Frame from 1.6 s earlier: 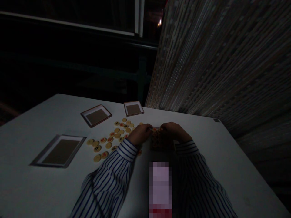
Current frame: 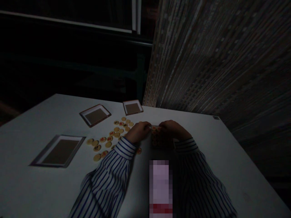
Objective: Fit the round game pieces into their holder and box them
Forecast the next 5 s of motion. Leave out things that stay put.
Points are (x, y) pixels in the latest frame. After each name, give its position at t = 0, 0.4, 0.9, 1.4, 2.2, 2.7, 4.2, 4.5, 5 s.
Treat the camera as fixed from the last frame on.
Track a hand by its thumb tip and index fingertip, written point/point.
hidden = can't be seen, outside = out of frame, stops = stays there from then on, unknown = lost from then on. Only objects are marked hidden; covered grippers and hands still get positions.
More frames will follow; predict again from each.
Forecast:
round wooden chess piece: hidden hidden hidden hidden hidden hidden (127, 130) (139, 130) (152, 127)
left hand: (150, 128)/(152, 127) (148, 124)/(149, 122) (140, 118)/(141, 115) (115, 117)/(116, 117) (111, 133)/(112, 128) (112, 134)/(114, 129) (128, 133)/(127, 126) (139, 133)/(139, 126) (153, 131)/(152, 123)
right hand: (162, 128)/(160, 127) (164, 122)/(161, 123) (164, 121)/(161, 122) (159, 122)/(157, 123) (146, 127)/(145, 128) (128, 128)/(128, 128) (137, 131)/(135, 132) (144, 129)/(142, 128) (155, 128)/(154, 124)

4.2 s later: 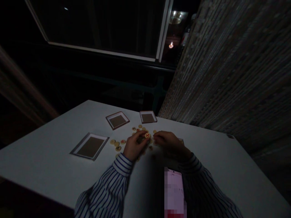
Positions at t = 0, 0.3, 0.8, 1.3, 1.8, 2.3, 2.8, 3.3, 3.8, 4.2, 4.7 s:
round wooden chess piece: (147, 136) (157, 136) (169, 135) (175, 132) (173, 132) (174, 131) (173, 132) (177, 133) (178, 138) stops
left hand: (148, 138)/(147, 132) (158, 139)/(158, 133) (170, 139)/(169, 132) (176, 135)/(175, 132) (173, 133)/(173, 131) (174, 132)/(173, 130) (173, 131)/(172, 131) (169, 134)/(169, 134) (167, 137)/(167, 138) stops
right hand: (156, 137)/(153, 138) (162, 136)/(160, 136) (172, 136)/(170, 133) (178, 134)/(175, 130) (176, 133)/(173, 132) (176, 133)/(172, 129) (174, 136)/(171, 131) (178, 135)/(176, 133) (180, 140)/(178, 139) (179, 141)/(179, 141) (180, 141)/(178, 141)

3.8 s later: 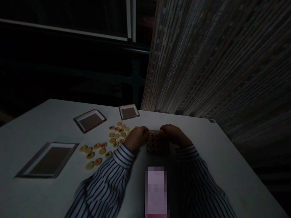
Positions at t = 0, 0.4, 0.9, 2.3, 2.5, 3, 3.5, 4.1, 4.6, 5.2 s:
left hand: (148, 132)/(149, 133) (148, 133)/(149, 133) (147, 132)/(149, 133) (146, 130)/(147, 130) (146, 129)/(147, 129) (127, 126)/(127, 125) (99, 127)/(100, 128) (92, 135)/(94, 136) (97, 143)/(103, 139) (97, 146)/(103, 140)
right hand: (163, 133)/(161, 131) (163, 133)/(163, 133) (163, 134)/(162, 134) (168, 127)/(165, 126) (171, 126)/(167, 124) (170, 126)/(165, 124) (170, 126)/(165, 123) (159, 129)/(155, 126) (124, 138)/(124, 138) (107, 146)/(107, 143)

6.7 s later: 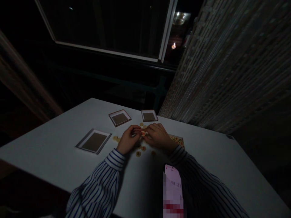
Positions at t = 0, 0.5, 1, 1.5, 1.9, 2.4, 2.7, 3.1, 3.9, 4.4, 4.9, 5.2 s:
round wooden chess piece: (143, 133) (161, 134) (174, 133) (182, 128) stops
left hand: (142, 133)/(140, 129) (161, 133)/(158, 128) (174, 132)/(172, 126) (182, 126)/(180, 122) (186, 129)/(183, 124) (187, 130)/(183, 126) (188, 130)/(183, 126) (186, 129)/(182, 126) (187, 134)/(184, 128) (185, 131)/(182, 127) stops
right hand: (144, 136)/(144, 132) (165, 137)/(164, 131) (186, 131)/(183, 128) (193, 131)/(191, 128) (187, 130)/(185, 128) stops

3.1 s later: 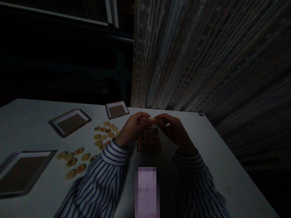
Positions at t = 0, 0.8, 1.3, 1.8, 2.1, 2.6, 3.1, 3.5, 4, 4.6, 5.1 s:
round wooden chess piece: (152, 121) (153, 123) (153, 121) (152, 121) (152, 121) (151, 120) (150, 121) (156, 122) (160, 125) (157, 130) (156, 130)
left hand: (154, 123)/(151, 118) (156, 128)/(153, 120) (153, 125)/(152, 120) (153, 123)/(153, 121) (153, 124)/(152, 120) (152, 121)/(152, 120) (151, 121)/(151, 120) (138, 126)/(139, 129) (141, 128)/(141, 132) stops
right hand: (157, 122)/(155, 120) (158, 122)/(155, 119) (158, 123)/(155, 119) (156, 123)/(154, 120) (156, 123)/(154, 120) (154, 125)/(151, 119) (151, 125)/(150, 120) (157, 125)/(156, 120) (159, 126)/(158, 126) (157, 131)/(156, 129) (157, 132)/(156, 130)

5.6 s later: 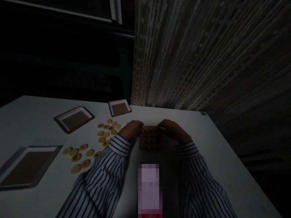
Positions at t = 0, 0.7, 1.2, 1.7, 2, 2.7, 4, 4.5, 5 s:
left hand: (142, 128)/(145, 129) (142, 128)/(145, 129) (142, 128)/(145, 128) (142, 126)/(144, 126) (141, 133)/(142, 129) (143, 150)/(144, 141) (161, 144)/(161, 140) (160, 144)/(160, 140) (140, 149)/(142, 140)
right hand: (160, 130)/(158, 128) (161, 130)/(158, 129) (160, 130)/(158, 128) (165, 131)/(162, 126) (167, 144)/(165, 135) (165, 150)/(161, 139) (164, 150)/(161, 141) (164, 150)/(161, 142) (162, 147)/(161, 146)

